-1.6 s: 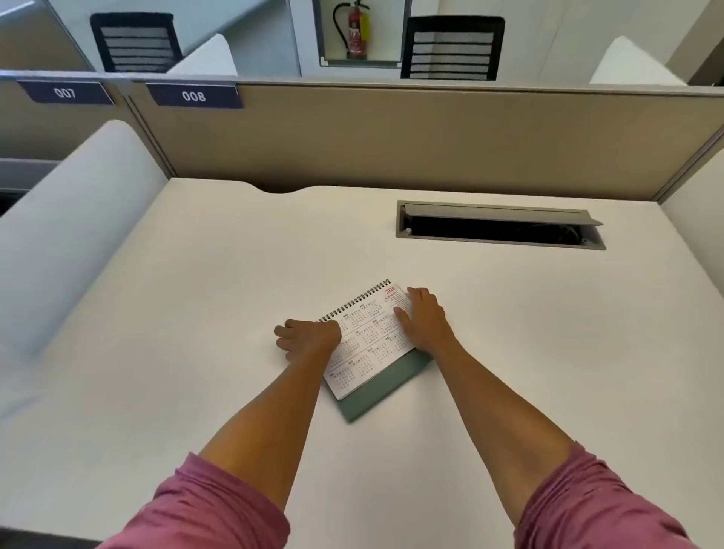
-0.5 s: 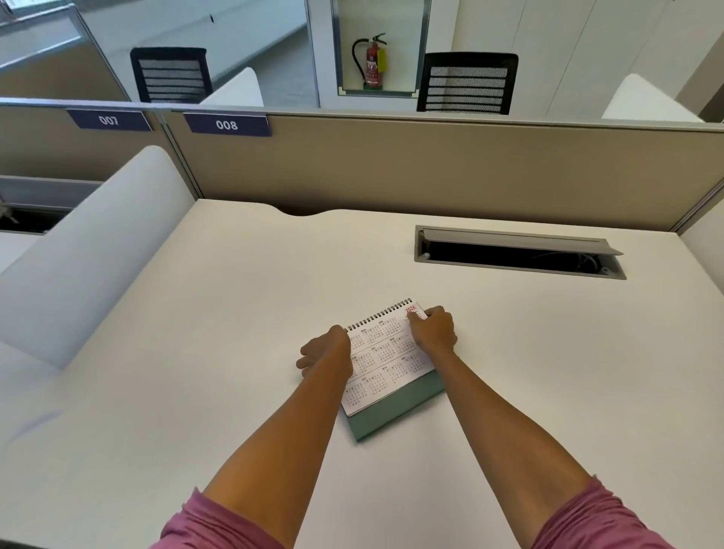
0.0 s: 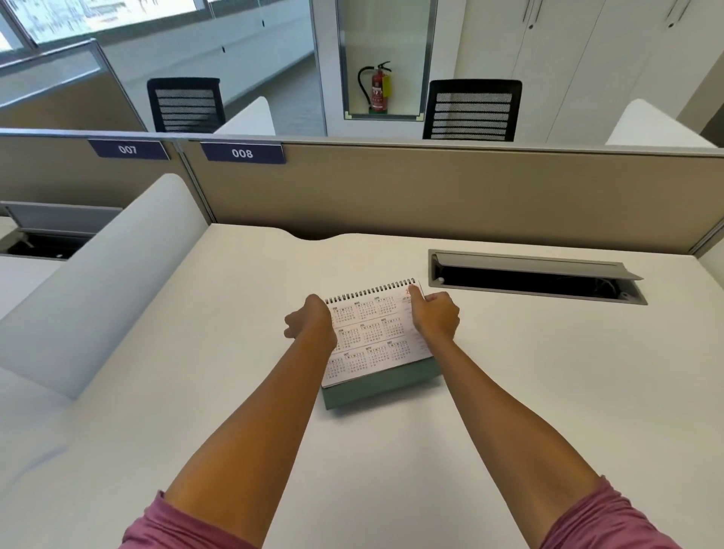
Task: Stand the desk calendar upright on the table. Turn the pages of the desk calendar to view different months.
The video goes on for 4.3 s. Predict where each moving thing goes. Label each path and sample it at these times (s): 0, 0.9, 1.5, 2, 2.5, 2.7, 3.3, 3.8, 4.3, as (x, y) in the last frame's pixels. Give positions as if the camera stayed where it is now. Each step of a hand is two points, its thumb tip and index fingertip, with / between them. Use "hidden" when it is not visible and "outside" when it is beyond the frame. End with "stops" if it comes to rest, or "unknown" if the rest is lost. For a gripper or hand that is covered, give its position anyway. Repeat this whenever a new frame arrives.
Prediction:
spiral-bound desk calendar: (374, 341) (329, 252) stops
left hand: (311, 308)/(312, 314) (275, 227)/(269, 241) (272, 220)/(269, 235) (270, 219)/(260, 234) stops
right hand: (414, 285)/(421, 305) (373, 211)/(380, 231) (366, 212)/(372, 231) (365, 231)/(372, 231) (355, 270)/(370, 257) (356, 273)/(372, 261) (369, 267)/(375, 268) (378, 266)/(374, 272) (389, 251)/(372, 261)

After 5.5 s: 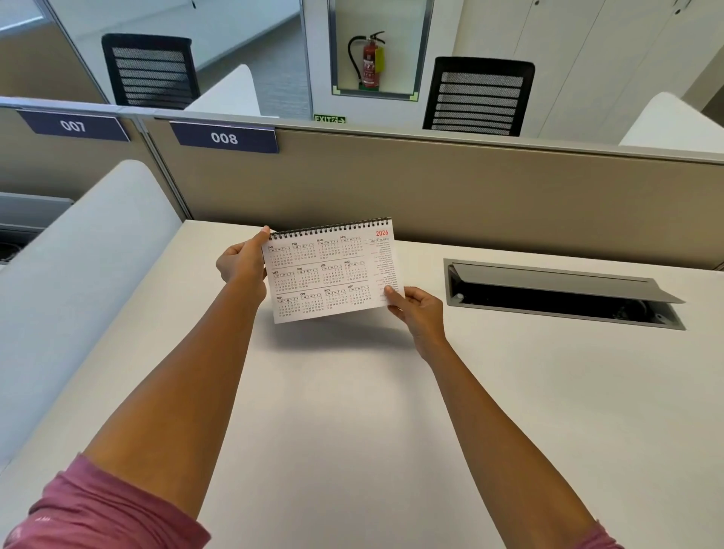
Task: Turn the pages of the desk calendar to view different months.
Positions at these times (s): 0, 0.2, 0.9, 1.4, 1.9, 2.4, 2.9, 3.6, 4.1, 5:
left hand: (264, 230)/(251, 249) (265, 231)/(252, 250) (252, 217)/(267, 232) (243, 216)/(266, 229) (266, 234)/(266, 249) (264, 231)/(261, 249) (265, 231)/(261, 251) (264, 229)/(264, 246) (243, 240)/(264, 243) (261, 234)/(254, 245)
right hand: (387, 291)/(390, 293) (389, 288)/(388, 292) (418, 237)/(379, 250) (410, 172)/(371, 190) (398, 262)/(399, 255) (371, 297)/(385, 274) (385, 287)/(392, 286) (397, 262)/(379, 277) (433, 192)/(374, 215) (385, 283)/(396, 273)

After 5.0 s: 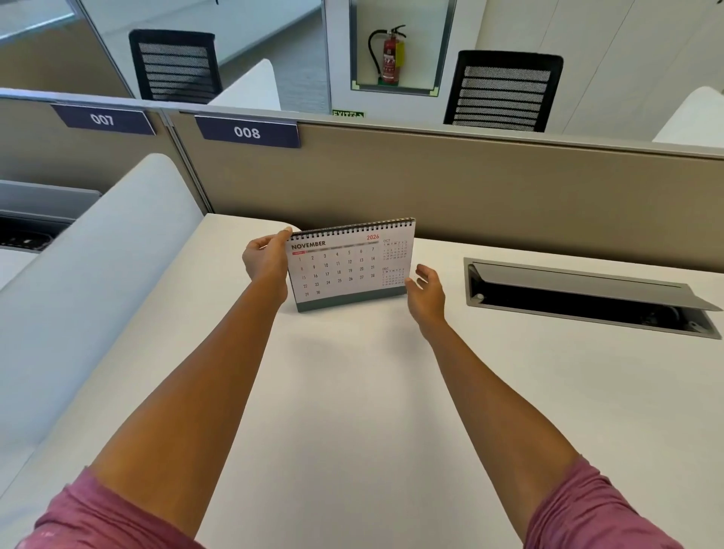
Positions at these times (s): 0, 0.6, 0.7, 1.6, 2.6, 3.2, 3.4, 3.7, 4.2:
left hand: (282, 229)/(275, 240) (283, 229)/(274, 239) (285, 229)/(276, 240) (288, 228)/(283, 237) (250, 217)/(285, 223) (278, 232)/(284, 240) stops
right hand: (404, 281)/(416, 271) (401, 293)/(411, 286) (403, 290)/(412, 289) (416, 282)/(415, 287) (465, 186)/(392, 205) (444, 233)/(424, 236) (420, 263)/(423, 261) (394, 293)/(412, 279) (400, 283)/(410, 285)

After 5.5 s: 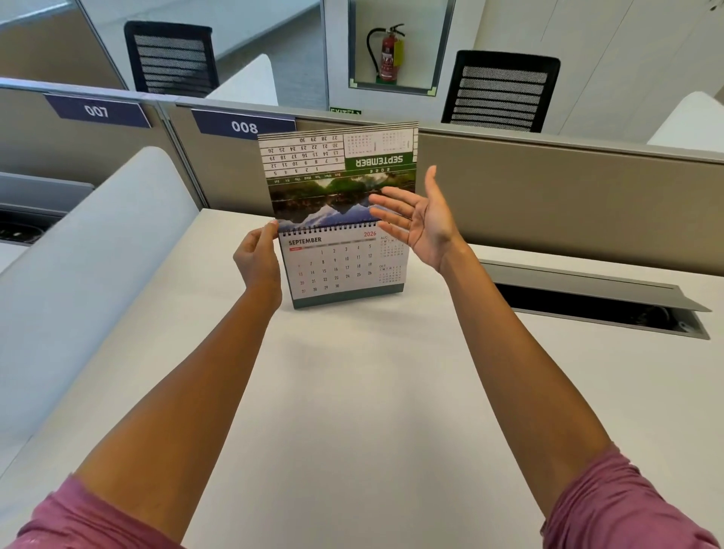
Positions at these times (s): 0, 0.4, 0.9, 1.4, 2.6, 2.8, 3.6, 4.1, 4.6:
left hand: (270, 225)/(284, 231) (279, 226)/(276, 229) (278, 228)/(280, 234) (278, 227)/(279, 236) (280, 229)/(282, 237) (280, 228)/(284, 234) (254, 222)/(285, 234) (279, 229)/(284, 238) (280, 227)/(283, 245)
right hand: (429, 171)/(380, 194) (433, 215)/(417, 217) (397, 278)/(406, 267) (399, 282)/(408, 274) (430, 259)/(412, 278) (419, 253)/(404, 282) (465, 188)/(396, 202) (422, 248)/(415, 250) (396, 288)/(404, 279)

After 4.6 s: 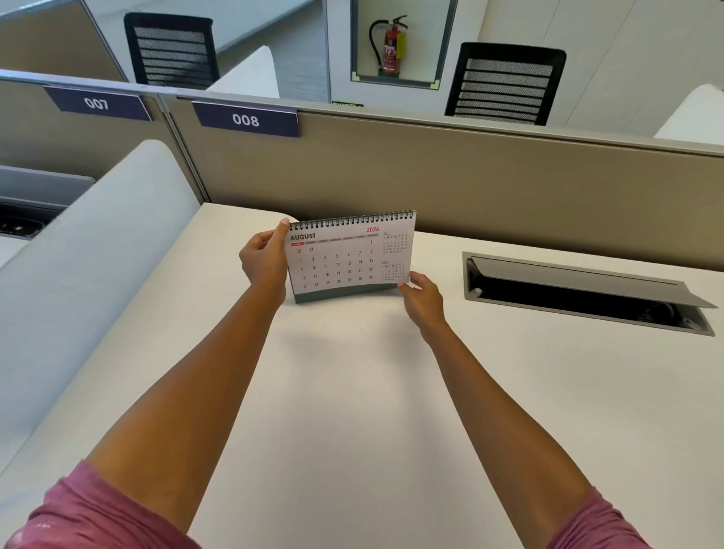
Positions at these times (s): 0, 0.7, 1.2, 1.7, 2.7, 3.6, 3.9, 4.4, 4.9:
left hand: (281, 222)/(284, 239) (281, 221)/(284, 237) (281, 221)/(284, 235) (282, 221)/(284, 236) (252, 215)/(284, 230) (280, 218)/(284, 236) stops
right hand: (399, 283)/(407, 274) (410, 281)/(407, 287) (415, 282)/(416, 277) (404, 283)/(412, 282) (476, 220)/(401, 242) (421, 238)/(417, 236) (403, 267)/(407, 261) (401, 273)/(412, 273) (401, 277)/(406, 298)

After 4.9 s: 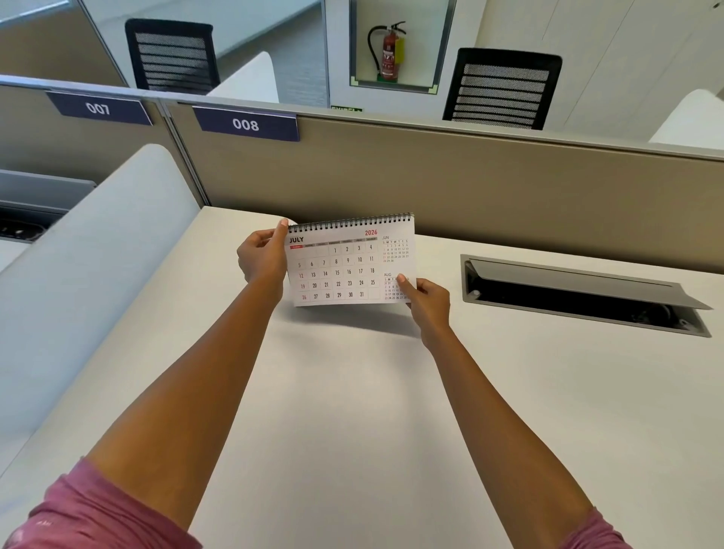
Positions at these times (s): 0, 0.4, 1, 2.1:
left hand: (283, 220)/(283, 235) (283, 221)/(284, 236) (249, 219)/(282, 234) (266, 223)/(265, 231)
right hand: (400, 280)/(404, 300) (413, 266)/(397, 275) (461, 186)/(390, 198) (380, 242)/(396, 215)

